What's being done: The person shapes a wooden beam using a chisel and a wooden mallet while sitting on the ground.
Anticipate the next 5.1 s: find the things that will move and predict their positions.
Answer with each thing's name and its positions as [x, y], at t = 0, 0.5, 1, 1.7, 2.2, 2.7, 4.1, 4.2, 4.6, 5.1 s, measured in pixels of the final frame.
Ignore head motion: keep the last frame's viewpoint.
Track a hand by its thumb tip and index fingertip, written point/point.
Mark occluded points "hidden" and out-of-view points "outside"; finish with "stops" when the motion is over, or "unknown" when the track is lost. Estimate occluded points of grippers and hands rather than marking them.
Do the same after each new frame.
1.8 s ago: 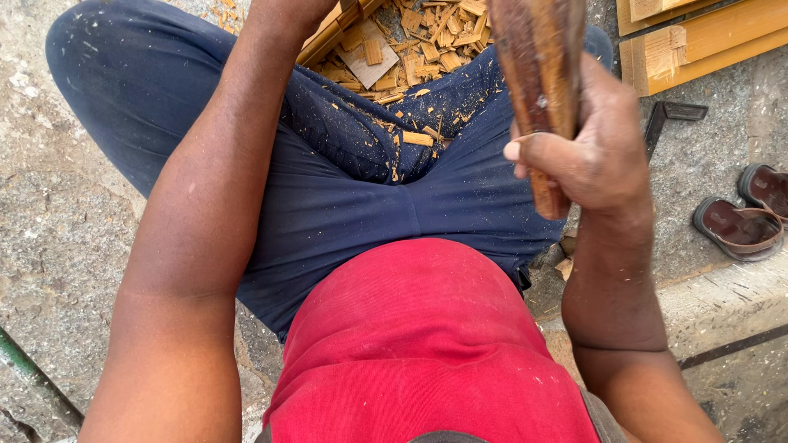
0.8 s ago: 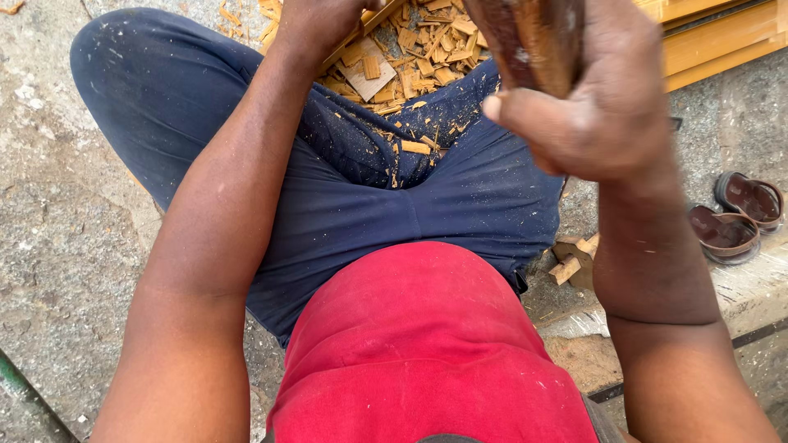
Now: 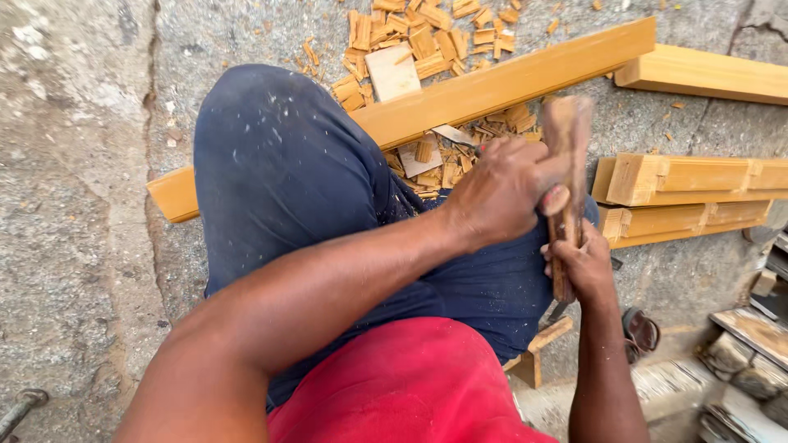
wooden club mallet: [566, 191] [558, 176] [563, 181] [567, 177] [563, 172] [662, 188] [540, 206] [560, 207] [550, 216] [553, 182]
wooden-handled chisel: [511, 172] [502, 168] [497, 169] [495, 167] [500, 166] [496, 164] [461, 144] [458, 143] [449, 134] [438, 125]
left hand: [542, 188]/[548, 180] [548, 197]/[545, 183] [543, 196]/[537, 182] [542, 199]/[540, 178] [544, 194]/[551, 173] [547, 187]/[541, 174] [493, 156]/[500, 142] [494, 157]/[495, 144] [491, 156]/[489, 133] [479, 146]/[473, 114]
right hand: [549, 246]/[554, 231] [553, 225]/[552, 221] [560, 231]/[555, 220] [563, 232]/[559, 218] [557, 238]/[555, 221] [608, 267]/[610, 235] [538, 307]/[574, 267] [549, 312]/[576, 274] [544, 300]/[574, 257] [539, 287]/[569, 244]

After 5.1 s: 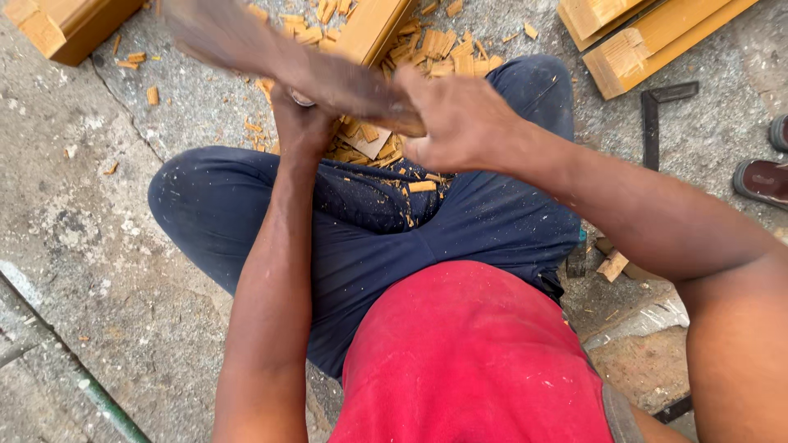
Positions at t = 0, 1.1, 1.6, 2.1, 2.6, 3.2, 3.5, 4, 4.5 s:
wooden club mallet: [308, 69] [322, 66] [465, 126] [460, 114] [455, 109] [355, 83] [373, 79] [404, 69] [396, 50]
wooden-handled chisel: [302, 98] [300, 87] [297, 82] [289, 79] [293, 84] [304, 86] [315, 83] [317, 63] [320, 62]
left hand: [344, 85]/[323, 71] [333, 91]/[323, 73] [333, 96]/[322, 81] [325, 89]/[316, 79] [328, 96]/[319, 83] [336, 78]/[323, 62] [354, 75]/[344, 63] [334, 74]/[337, 59] [328, 74]/[329, 62]
right hand: [410, 143]/[406, 92] [412, 151]/[411, 115] [476, 190]/[473, 167] [480, 189]/[476, 161] [478, 190]/[473, 154] [442, 168]/[444, 117] [463, 174]/[455, 117] [445, 158]/[448, 97] [417, 164]/[408, 100]

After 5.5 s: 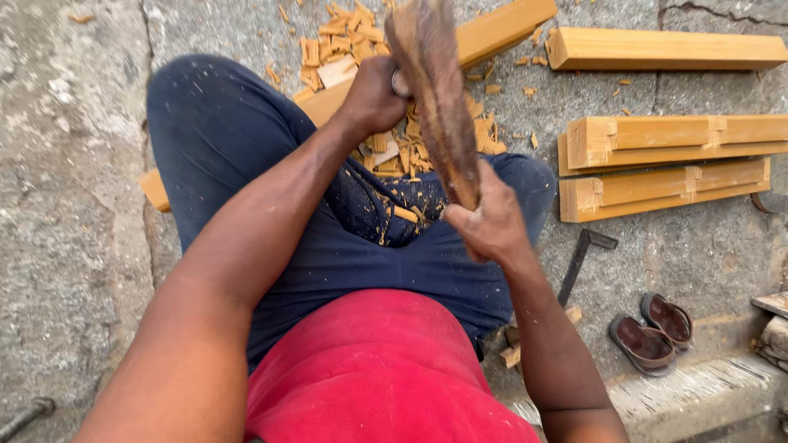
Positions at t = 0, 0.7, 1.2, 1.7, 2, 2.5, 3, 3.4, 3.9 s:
wooden club mallet: [443, 117] [428, 208] stops
wooden-handled chisel: [400, 84] [399, 66] hidden hidden hidden hidden hidden hidden hidden
left hand: [414, 96]/[419, 80] [403, 83]/[414, 78] [418, 96]/[428, 69] [409, 101]/[410, 85] [404, 110]/[404, 92] [396, 104]/[394, 87] [397, 104]/[397, 71] [382, 93]/[388, 74] [403, 106]/[405, 77]
right hand: [448, 208]/[462, 159] [428, 241]/[448, 216] [355, 64]/[391, 39] [324, 62]/[364, 56] [338, 41]/[361, 11] [319, 59]/[368, 56] [327, 72]/[366, 66] [343, 64]/[378, 64] [390, 61]/[410, 17]

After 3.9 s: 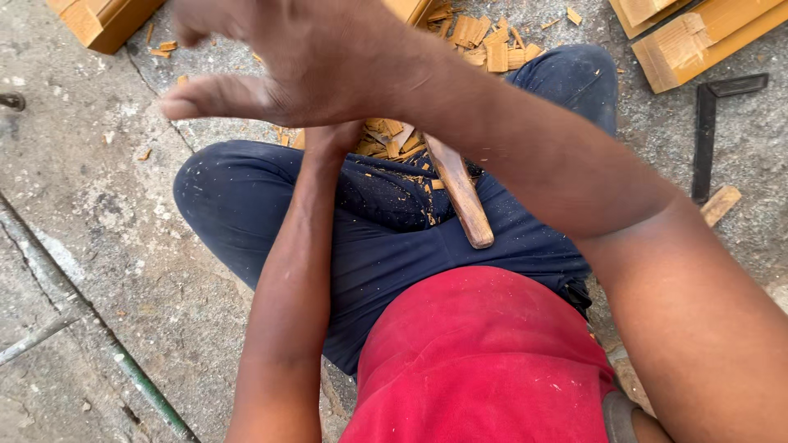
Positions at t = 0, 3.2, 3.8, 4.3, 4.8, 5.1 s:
left hand: [364, 82]/[349, 53] [355, 75]/[348, 48] [360, 86]/[345, 52] [348, 91]/[329, 58] [343, 92]/[325, 60] [350, 90]/[335, 58]
right hand: [226, 113]/[237, 47] [267, 115]/[290, 73] [242, 129]/[288, 84] [234, 132]/[277, 80] [242, 139]/[286, 89] [238, 127]/[291, 86]

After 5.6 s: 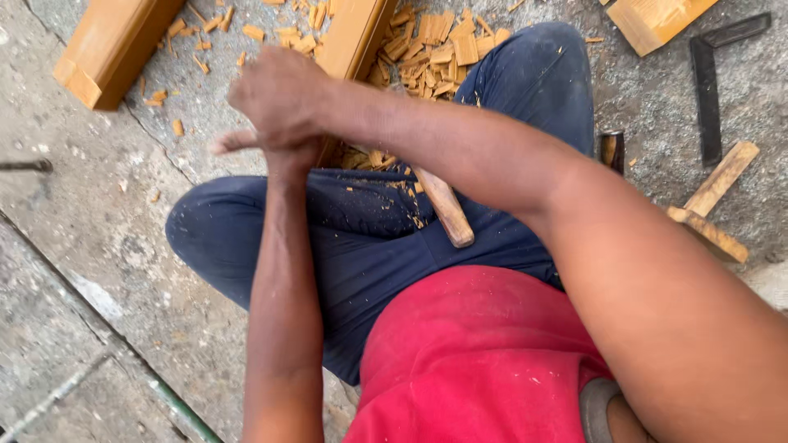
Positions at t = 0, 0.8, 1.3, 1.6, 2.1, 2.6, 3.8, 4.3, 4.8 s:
wooden-handled chisel: hidden hidden hidden hidden hidden [251, 99] [316, 62] hidden hidden
left hand: [315, 103]/[297, 75] [322, 97]/[305, 73] [318, 105]/[303, 82] [327, 106]/[317, 83] [330, 113]/[325, 89] [293, 104]/[262, 80] [318, 80]/[321, 62] [328, 73]/[319, 61] [321, 85]/[319, 63]
right hand: [218, 159]/[273, 119] [158, 141]/[188, 83] [140, 133]/[169, 81] [210, 124]/[260, 96] [227, 136]/[277, 106] [370, 14]/[379, 10] [298, 38]/[289, 23] unknown

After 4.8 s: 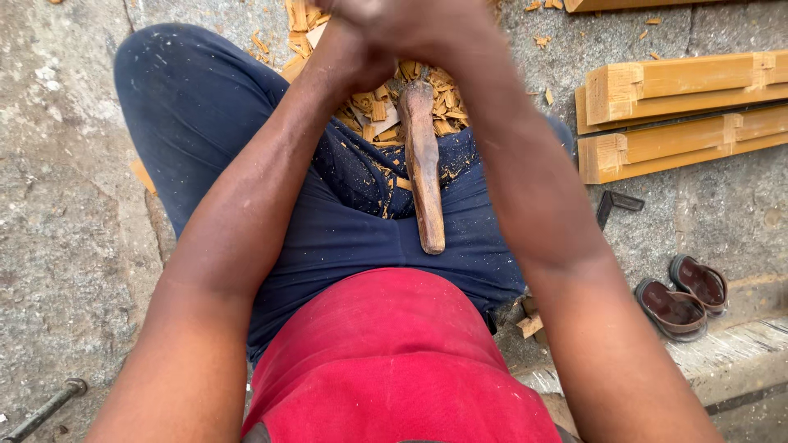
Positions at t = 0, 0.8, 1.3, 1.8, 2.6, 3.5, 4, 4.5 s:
wooden-handled chisel: hidden hidden hidden hidden hidden [504, 114] [541, 115] [479, 120]
long notched wooden beam: [295, 69] [295, 69] [295, 69] [295, 69] [295, 69] [295, 69] [349, 55] [315, 40]
left hand: [385, 58]/[397, 40] [417, 28]/outside [407, 38]/[417, 1] [399, 57]/[406, 27] [412, 49]/[405, 8] [199, 111]/[174, 66] [201, 159]/[184, 136] [194, 114]/[196, 103]

